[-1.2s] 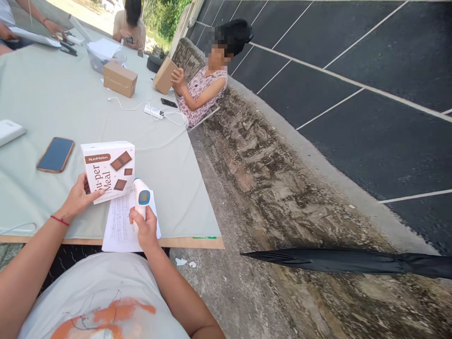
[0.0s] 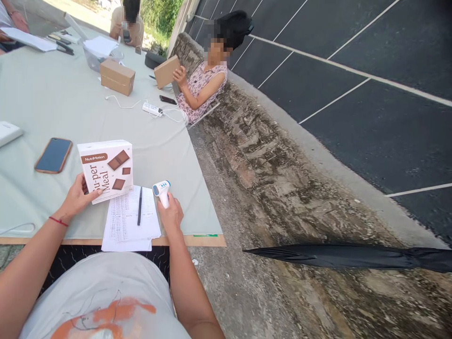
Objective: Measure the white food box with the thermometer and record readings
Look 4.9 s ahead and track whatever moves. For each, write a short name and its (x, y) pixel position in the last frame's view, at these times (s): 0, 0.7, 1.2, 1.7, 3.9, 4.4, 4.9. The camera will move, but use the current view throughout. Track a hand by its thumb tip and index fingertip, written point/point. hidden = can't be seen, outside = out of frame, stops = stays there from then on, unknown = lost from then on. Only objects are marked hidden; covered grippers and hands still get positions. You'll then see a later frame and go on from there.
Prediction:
black pen: (139, 206) (139, 206) (137, 209) (151, 206) (145, 212) stops
right hand: (161, 201)/(167, 193) (154, 203)/(151, 197) (142, 209)/(132, 204) (148, 206)/(148, 206) (132, 211)/(133, 213) stops

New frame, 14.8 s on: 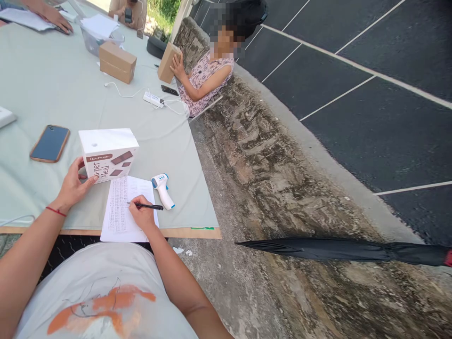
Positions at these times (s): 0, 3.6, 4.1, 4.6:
black pen: (145, 205) (159, 209) stops
right hand: (132, 204)/(132, 206) (140, 197)/(134, 194) (140, 198)/(134, 195) (140, 197)/(136, 192)

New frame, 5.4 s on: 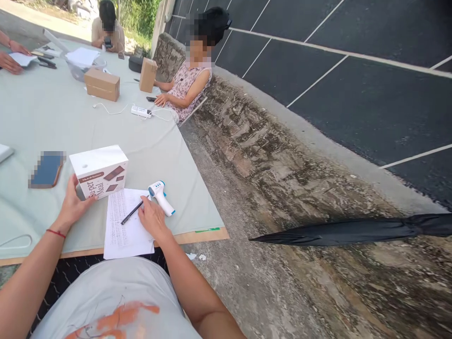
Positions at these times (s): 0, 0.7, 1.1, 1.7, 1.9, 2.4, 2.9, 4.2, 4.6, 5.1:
white and blue infrared thermometer: (161, 198) (139, 195) (120, 204) (118, 207) (118, 211) (117, 211) (155, 193) (168, 202) stops
black pen: (133, 211) (133, 209) (133, 209) (133, 209) (133, 209) (133, 209) (133, 209) (148, 217) (146, 219) (142, 221)
right hand: (142, 209)/(139, 198) (139, 205)/(136, 204) (118, 214)/(118, 214) (116, 217)/(117, 214) (115, 219)/(116, 214) (114, 221)/(114, 217) (151, 202)/(157, 194) (143, 210)/(145, 210) (138, 215)/(138, 214) (135, 218)/(134, 220)

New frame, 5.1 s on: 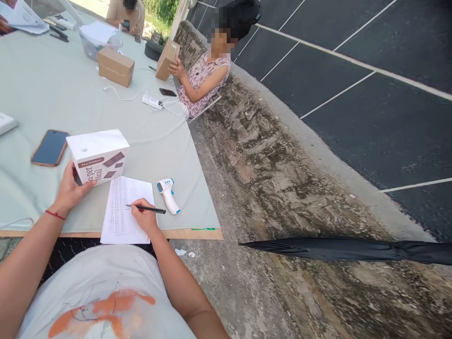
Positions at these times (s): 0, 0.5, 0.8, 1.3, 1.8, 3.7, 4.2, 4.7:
black pen: (146, 208) (146, 208) (146, 208) (146, 208) (147, 208) (140, 204) (140, 199) (140, 199)
left hand: (99, 180)/(85, 163) (99, 180)/(84, 162) (99, 181)/(83, 162) (100, 180)/(83, 161) (99, 181)/(83, 162) (99, 205)/(83, 179) unknown
right hand: (133, 206)/(132, 209) (133, 207)/(132, 209) (133, 207)/(132, 209) (133, 207)/(133, 209) (134, 207)/(134, 208) (141, 198)/(134, 188) unknown

